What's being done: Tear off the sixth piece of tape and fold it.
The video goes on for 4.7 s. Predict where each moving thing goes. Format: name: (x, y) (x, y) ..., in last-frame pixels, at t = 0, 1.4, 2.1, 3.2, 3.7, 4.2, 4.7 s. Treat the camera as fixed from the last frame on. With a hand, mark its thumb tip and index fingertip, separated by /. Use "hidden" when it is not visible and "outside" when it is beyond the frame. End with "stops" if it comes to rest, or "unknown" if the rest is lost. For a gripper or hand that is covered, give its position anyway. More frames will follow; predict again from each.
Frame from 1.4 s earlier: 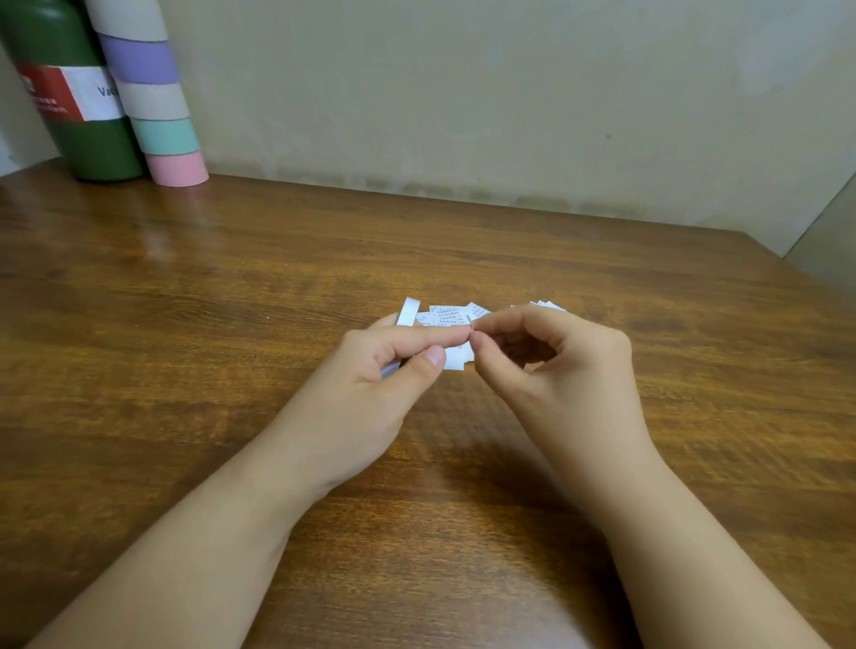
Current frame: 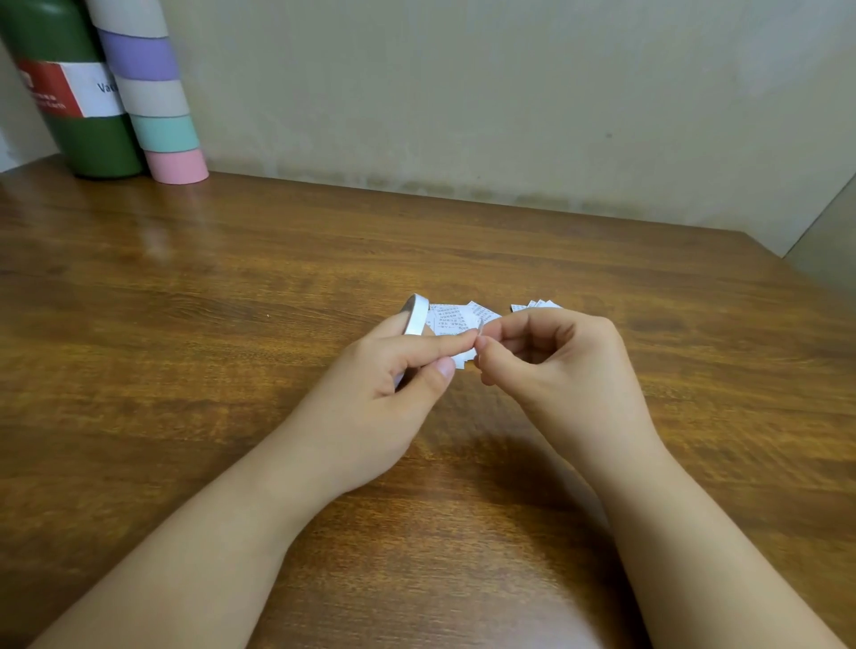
white tape roll: (413, 328) (407, 328) (410, 329) (401, 316) stops
left hand: (457, 355)/(502, 331) (443, 344)/(484, 338) (449, 352)/(488, 342) (435, 334)/(478, 334) (448, 349)/(492, 330) (446, 347)/(492, 330) (441, 341)/(484, 330)

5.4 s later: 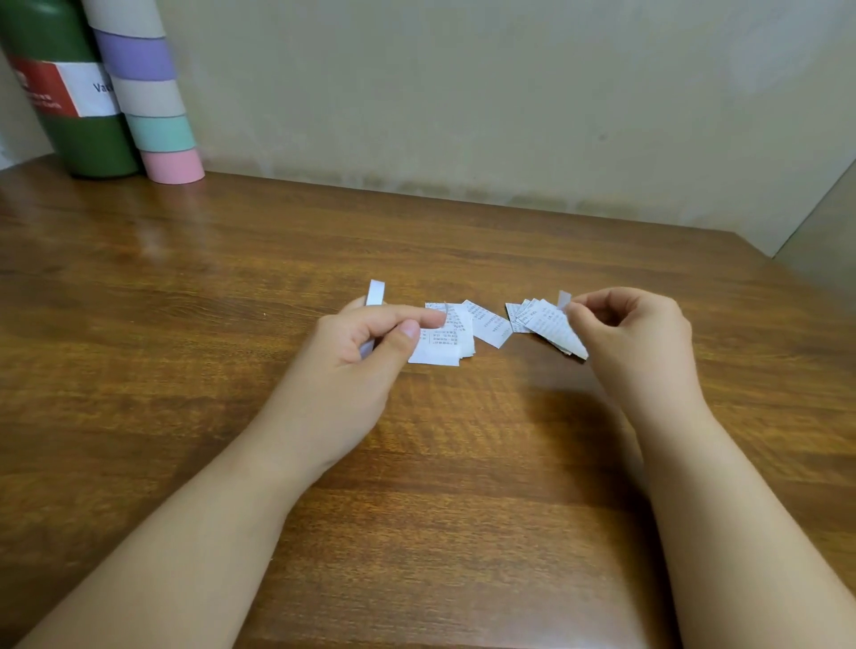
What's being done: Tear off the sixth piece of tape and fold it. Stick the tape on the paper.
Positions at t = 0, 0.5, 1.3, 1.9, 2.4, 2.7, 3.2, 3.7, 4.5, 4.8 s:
white tape roll: (372, 305) (382, 312) (296, 336) (261, 344) (275, 344) (287, 346) (302, 347) (306, 346) (310, 350) (309, 343)
small clear tape piece: (445, 313) (410, 250) (402, 283) (387, 292) (420, 345) (426, 363) (438, 369) (439, 369) (445, 365) (475, 384)
tape backing scrap: (563, 300) (580, 310) hidden hidden hidden hidden hidden hidden hidden hidden
printed paper slip with black stripe: (435, 343) (435, 343) (435, 343) (431, 336) (458, 391) (464, 398) stops
left hand: (412, 315)/(451, 316) (388, 305)/(423, 250) (351, 331)/(403, 286) (350, 319)/(389, 293) (377, 346)/(423, 340) (388, 363)/(428, 367) (401, 377)/(437, 375) (405, 377)/(443, 368) (429, 318)/(464, 347) (431, 357)/(446, 389)
right hand: (569, 299)/(564, 310) (585, 306)/(580, 315) (464, 342)/(458, 323) (427, 342)/(427, 303) (488, 382)/(509, 394) (479, 389)/(505, 396) (442, 370)/(433, 359) (449, 371)/(446, 381) (465, 356)/(445, 383) (513, 375)/(472, 391)

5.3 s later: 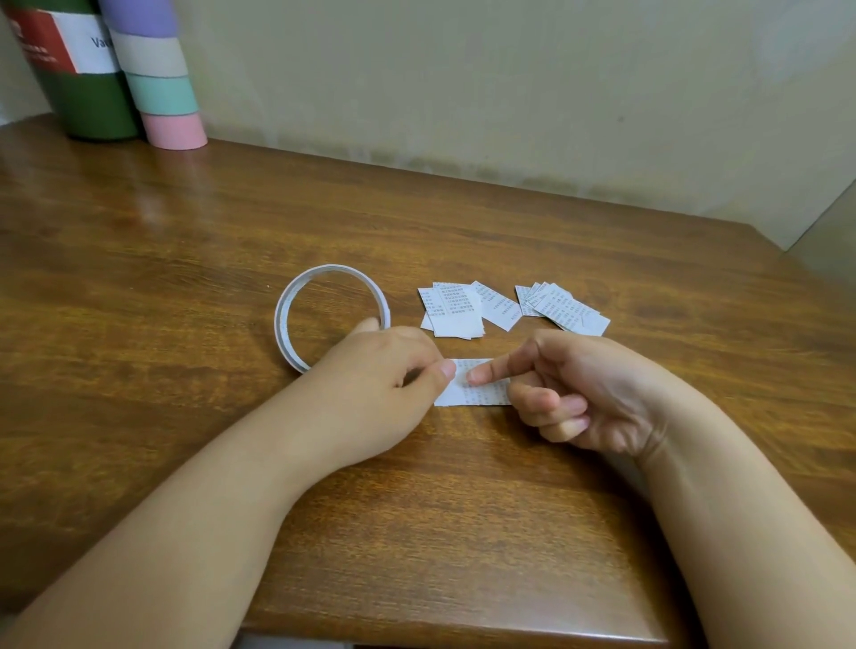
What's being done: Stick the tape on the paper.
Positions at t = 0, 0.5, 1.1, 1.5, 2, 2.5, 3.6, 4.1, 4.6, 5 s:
white tape roll: (332, 321) (338, 323) (338, 321) (331, 322) (307, 319) (317, 323) stops
printed paper slip: (457, 310) (457, 310) (457, 310) (457, 310) (457, 310) (458, 309) (477, 273) (479, 366) (478, 375) (478, 376)
left hand: (455, 357)/(450, 386) (463, 370)/(469, 389) (465, 373)/(479, 386) (462, 377)/(479, 387) (447, 377)/(448, 402) (446, 371)/(436, 414) (446, 374)/(448, 410) (450, 392)/(467, 382) (438, 382)/(455, 391) (437, 381)/(454, 390)
right hand: (510, 372)/(463, 386) (508, 365)/(464, 391) (525, 350)/(482, 370) (518, 366)/(470, 385) (526, 373)/(491, 388) (459, 323)/(447, 288) (503, 256)/(509, 270) (494, 342)/(515, 362) (498, 348)/(517, 367) (495, 349)/(511, 368)

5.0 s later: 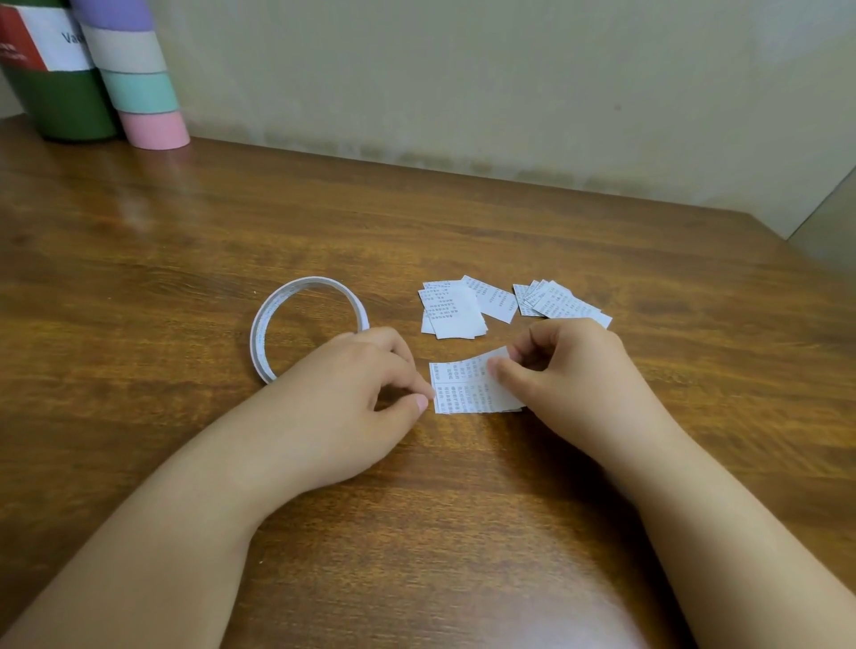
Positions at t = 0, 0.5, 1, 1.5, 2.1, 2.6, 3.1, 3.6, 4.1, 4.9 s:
white tape roll: (309, 333) (309, 333) (290, 317) (307, 322) (293, 320) (307, 296) (305, 295) (304, 298) stops
printed paper slip with black stripe: (488, 407) (494, 407) (475, 327) (441, 376) (443, 379) (480, 334) (481, 331) (481, 331) (475, 332) (471, 327)
printed paper slip: (476, 383) (479, 376) (483, 293) (453, 353) (445, 332) (480, 329) (482, 330) (481, 330) (475, 330) (472, 325)
left hand: (433, 390)/(451, 399) (434, 390)/(455, 386) (435, 306)/(432, 336) (434, 346)/(443, 348) (424, 353)/(435, 338) (434, 350)/(454, 331) (433, 341)/(448, 316) (444, 333)/(443, 327) (438, 329)/(431, 339) (431, 327)/(426, 332)
right hand: (494, 353)/(511, 373) (498, 348)/(523, 368) (501, 324)/(520, 334) (465, 367)/(473, 361) (456, 372)/(468, 376) (493, 309)/(518, 331) (501, 305)/(523, 332) stops

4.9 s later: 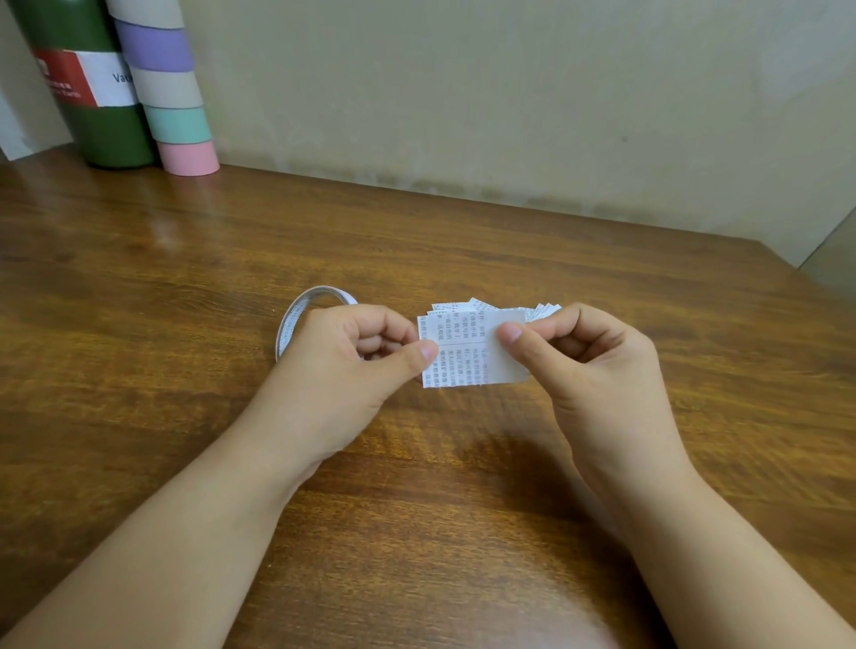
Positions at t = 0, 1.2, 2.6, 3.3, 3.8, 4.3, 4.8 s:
white tape roll: (314, 318) (296, 323) (311, 350) (303, 353) (303, 353) (303, 352) (330, 344)
printed paper slip with black stripe: (473, 348) (467, 341) (459, 409) (453, 412) (453, 412) (455, 413) (515, 346)
left hand: (436, 348)/(431, 352) (421, 349)/(440, 290) (443, 399)/(430, 401) (445, 402)/(432, 396) (446, 401)/(433, 394) (446, 401)/(434, 393) (425, 365)/(433, 368)
right hand: (499, 327)/(521, 352) (502, 331)/(515, 372) (436, 406)/(477, 397) (455, 370)/(482, 385) (446, 375)/(483, 389) (425, 391)/(483, 390) (543, 330)/(551, 366)

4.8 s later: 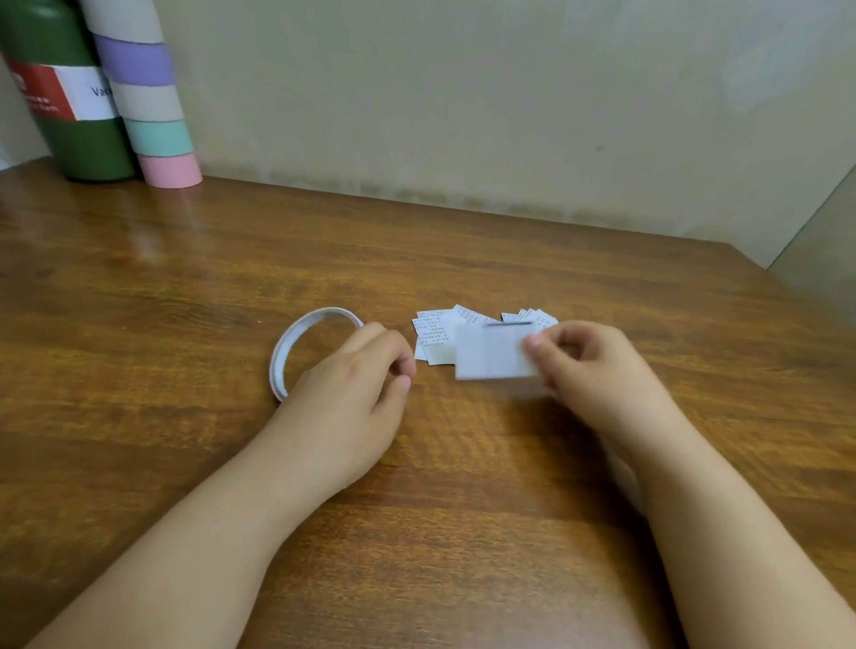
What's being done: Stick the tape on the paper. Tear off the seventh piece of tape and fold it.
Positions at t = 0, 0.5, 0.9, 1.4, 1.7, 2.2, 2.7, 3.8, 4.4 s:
white tape roll: (316, 353) (386, 348) (422, 357) (414, 316) (402, 320) (408, 329) (411, 342) (403, 324) hidden
printed paper slip with black stripe: (498, 351) (534, 347) (580, 342) stops
small white tape piece: hidden hidden hidden hidden hidden hidden hidden (476, 331) (461, 286)
left hand: (410, 372)/(418, 374) (380, 364)/(409, 329) (422, 366)/(442, 300) (433, 344)/(452, 343) (437, 351)/(460, 357) (428, 346)/(445, 359) (433, 347)/(446, 361) (400, 299)/(415, 321) (399, 362)/(465, 367)
right hand: (525, 334)/(533, 369) (491, 341)/(495, 309) (458, 334)/(453, 317) (471, 329)/(456, 297) (452, 338)/(455, 322) (455, 328)/(463, 275) (438, 343)/(441, 345) (481, 332)/(472, 329) (477, 333)/(452, 282)

